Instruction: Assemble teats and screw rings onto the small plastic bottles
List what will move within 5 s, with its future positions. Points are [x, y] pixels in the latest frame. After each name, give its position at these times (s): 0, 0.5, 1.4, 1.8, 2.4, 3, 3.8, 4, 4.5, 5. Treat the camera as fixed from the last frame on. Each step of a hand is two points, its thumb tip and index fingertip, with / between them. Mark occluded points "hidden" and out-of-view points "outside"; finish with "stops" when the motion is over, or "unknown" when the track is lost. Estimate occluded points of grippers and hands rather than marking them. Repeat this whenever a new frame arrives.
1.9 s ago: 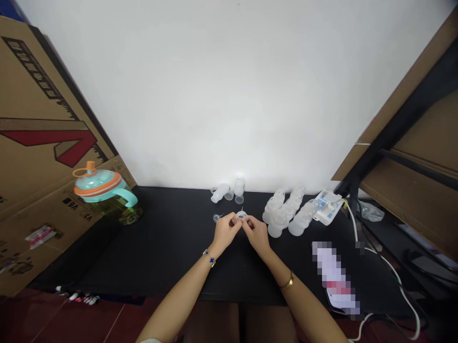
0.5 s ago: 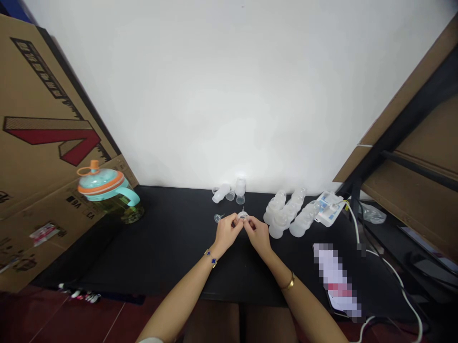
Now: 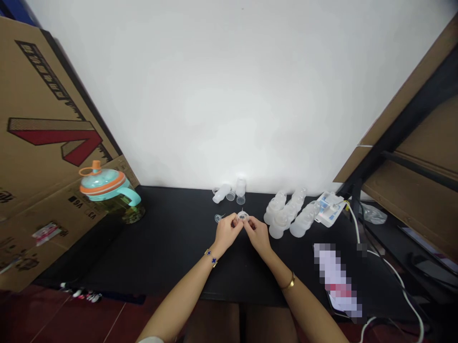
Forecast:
left hand: [241, 220]/[236, 227] [242, 217]/[239, 226] [242, 217]/[246, 216] [241, 217]/[247, 217] [242, 217]/[246, 219] [242, 217]/[246, 220] [242, 217]/[245, 221] [242, 217]/[245, 221] [242, 217]/[245, 222] [241, 219]/[244, 215]
right hand: [244, 219]/[243, 225] [245, 217]/[242, 214] stops

